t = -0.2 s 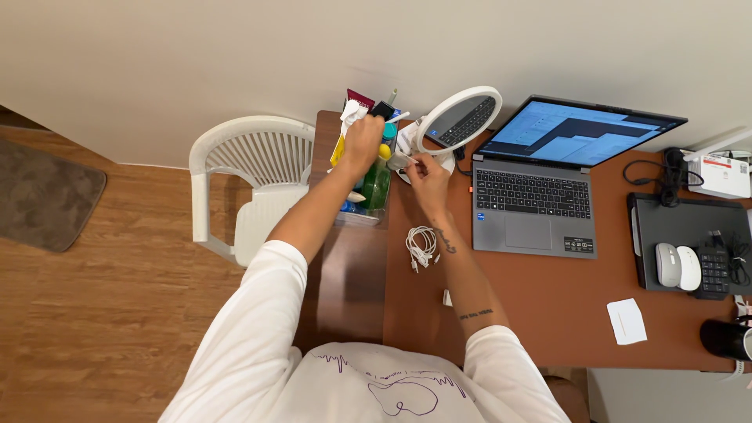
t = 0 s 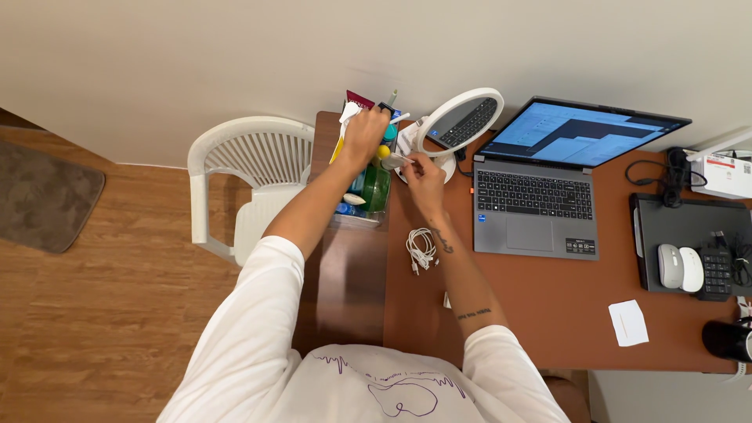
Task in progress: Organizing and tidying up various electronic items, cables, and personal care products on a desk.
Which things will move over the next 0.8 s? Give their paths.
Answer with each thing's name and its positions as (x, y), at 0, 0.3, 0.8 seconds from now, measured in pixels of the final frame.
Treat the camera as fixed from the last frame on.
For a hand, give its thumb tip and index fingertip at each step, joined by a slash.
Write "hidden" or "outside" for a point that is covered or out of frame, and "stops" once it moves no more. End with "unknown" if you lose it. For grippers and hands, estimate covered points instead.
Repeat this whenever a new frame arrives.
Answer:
left hand: (376, 121)/(379, 118) (377, 120)/(378, 120) (367, 139)/(367, 144)
right hand: (405, 161)/(406, 157) (397, 154)/(397, 151) (380, 142)/(377, 136)

